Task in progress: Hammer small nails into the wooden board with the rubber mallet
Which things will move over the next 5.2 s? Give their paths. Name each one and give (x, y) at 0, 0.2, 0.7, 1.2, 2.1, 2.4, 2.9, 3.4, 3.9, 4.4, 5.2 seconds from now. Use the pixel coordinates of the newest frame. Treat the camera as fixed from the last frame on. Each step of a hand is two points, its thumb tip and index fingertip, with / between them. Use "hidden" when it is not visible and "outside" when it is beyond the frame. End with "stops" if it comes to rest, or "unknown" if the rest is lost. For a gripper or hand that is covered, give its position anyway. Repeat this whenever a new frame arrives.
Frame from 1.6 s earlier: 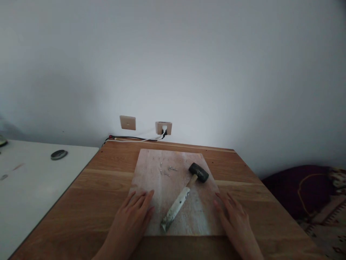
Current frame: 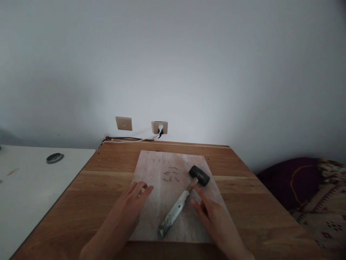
black rubber mallet with white handle: (184, 196) (186, 198) (214, 201) (219, 199) (216, 185) (217, 186) (219, 188) (217, 186) (211, 183) (207, 183) (211, 185)
left hand: (135, 201)/(152, 190) (158, 179)/(163, 177) (176, 168)/(177, 171) (192, 162)/(196, 162) (192, 165)/(196, 158) (189, 162)/(191, 158) (185, 164)/(188, 166) (186, 162)/(190, 163) (186, 163)/(190, 155) (173, 167)/(177, 165) (179, 160)/(181, 161)
right hand: (194, 200)/(191, 189) (180, 195)/(179, 197) (209, 204)/(213, 183) (215, 197)/(212, 188) (210, 180)/(206, 172) (211, 182)/(208, 174) (213, 184)/(209, 177) (212, 182)/(209, 175) (207, 180)/(202, 172) (203, 181)/(197, 175) (206, 181)/(203, 174)

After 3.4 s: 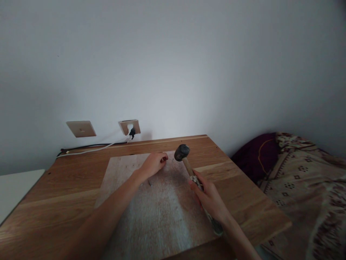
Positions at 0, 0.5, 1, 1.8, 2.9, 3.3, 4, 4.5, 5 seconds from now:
black rubber mallet with white handle: (195, 182) (189, 180) (185, 181) (189, 182) (179, 183) (181, 182) (171, 181) (177, 181) (177, 181)
left hand: (164, 161)/(168, 162) (165, 162)/(168, 153) (150, 171)/(154, 167) (156, 161)/(159, 161) (147, 168)/(152, 166) (150, 164)/(152, 164) (143, 182)/(145, 178) (146, 171)/(151, 168) (145, 189)/(146, 191)
right hand: (189, 180)/(187, 171) (183, 179)/(180, 170) (179, 181)/(175, 174) (183, 181)/(181, 172) (173, 182)/(170, 172) (175, 181)/(172, 172) (164, 182)/(160, 173) (169, 180)/(167, 171) (169, 180)/(168, 171)

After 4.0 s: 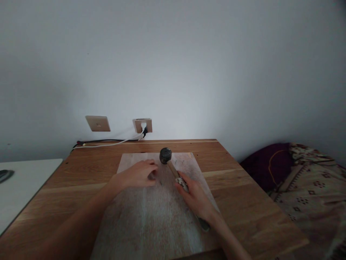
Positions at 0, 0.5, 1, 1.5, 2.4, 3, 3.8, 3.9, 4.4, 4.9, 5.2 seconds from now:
black rubber mallet with white handle: (182, 183) (188, 183) (188, 182) (186, 182) (177, 182) (177, 182) (175, 182) (174, 183) (176, 182) stops
left hand: (154, 180)/(155, 177) (157, 170)/(162, 167) (155, 187)/(157, 190) (151, 164)/(154, 166) (153, 164)/(158, 158) (154, 164)/(159, 157) (154, 163)/(158, 157) (152, 164)/(156, 157) (145, 179)/(149, 180) (137, 180)/(147, 178) (144, 168)/(151, 166)
right hand: (176, 183)/(172, 173) (182, 181)/(179, 172) (182, 181)/(179, 172) (180, 180)/(178, 171) (171, 182)/(168, 173) (171, 181)/(168, 171) (170, 182)/(167, 171) (169, 183)/(165, 174) (169, 182)/(167, 173) stops

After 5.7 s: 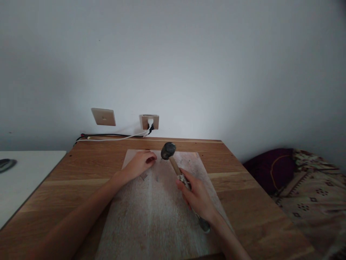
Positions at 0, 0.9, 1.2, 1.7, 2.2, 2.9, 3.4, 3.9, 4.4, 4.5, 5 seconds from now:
black rubber mallet with white handle: (184, 181) (176, 183) (176, 183) (179, 183) (174, 181) (177, 177) (179, 178) (168, 178) (163, 180) (167, 186) (178, 205)
small metal nail: hidden hidden (156, 180) (156, 180) (156, 180) (156, 180) (144, 155) (143, 157) hidden hidden hidden
left hand: (153, 161)/(156, 162) (150, 165)/(153, 158) (143, 179)/(142, 180) (146, 161)/(149, 164) (148, 161)/(152, 159) (151, 175)/(155, 173) (144, 160)/(147, 160) (143, 161)/(144, 160) (143, 163)/(146, 153) (143, 162)/(146, 154) (142, 168)/(150, 160)
right hand: (177, 180)/(175, 170) (169, 183)/(166, 174) (169, 183)/(165, 174) (172, 182)/(169, 172) (167, 181)/(164, 171) (170, 177)/(168, 167) (172, 178)/(171, 167) (161, 180)/(159, 170) (154, 183)/(154, 170) (161, 184)/(163, 168) (169, 199)/(170, 203)

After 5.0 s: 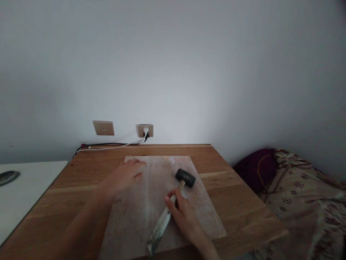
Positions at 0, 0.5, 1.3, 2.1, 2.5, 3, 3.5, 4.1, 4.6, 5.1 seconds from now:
pale wooden board: (158, 197) (165, 197) (205, 187) (158, 196) stops
black rubber mallet with white handle: (173, 202) (167, 197) stops
left hand: (140, 172)/(147, 165) (140, 185)/(141, 179) (195, 205)/(192, 189) (136, 164)/(141, 165) (133, 153)/(133, 156) (145, 158)/(144, 162) (148, 163)/(146, 166) (151, 157)/(148, 164) (155, 162)/(152, 166) (156, 152)/(158, 155)
right hand: (165, 196)/(166, 201) (195, 211)/(191, 202) (257, 210)/(244, 198) (177, 161)/(177, 161) (176, 153)/(177, 158) (175, 148)/(174, 154) (162, 159)/(168, 160) (159, 160)/(165, 162) (171, 145)/(172, 153) (156, 145)/(160, 154)

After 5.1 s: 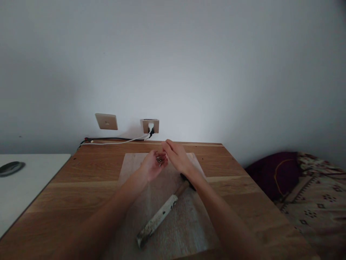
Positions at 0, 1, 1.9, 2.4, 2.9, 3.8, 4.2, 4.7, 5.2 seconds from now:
pale wooden board: (161, 196) (161, 196) (163, 194) (128, 191) (119, 193) (169, 203) stops
black rubber mallet with white handle: (171, 201) (171, 201) (171, 201) (171, 201) (171, 201) (192, 222) (225, 218) stops
bunch of small nails: (161, 160) (165, 169) (176, 190) stops
left hand: (160, 150)/(163, 154) (167, 162)/(167, 165) (132, 235)/(136, 225) (55, 250)/(79, 226) unknown
right hand: (161, 144)/(165, 153) (189, 170)/(184, 169) (215, 217)/(212, 202) (175, 224)/(172, 204) (169, 221)/(163, 205) (185, 216)/(184, 221) (219, 223)/(218, 201) (219, 214)/(215, 197) (217, 213)/(214, 202)

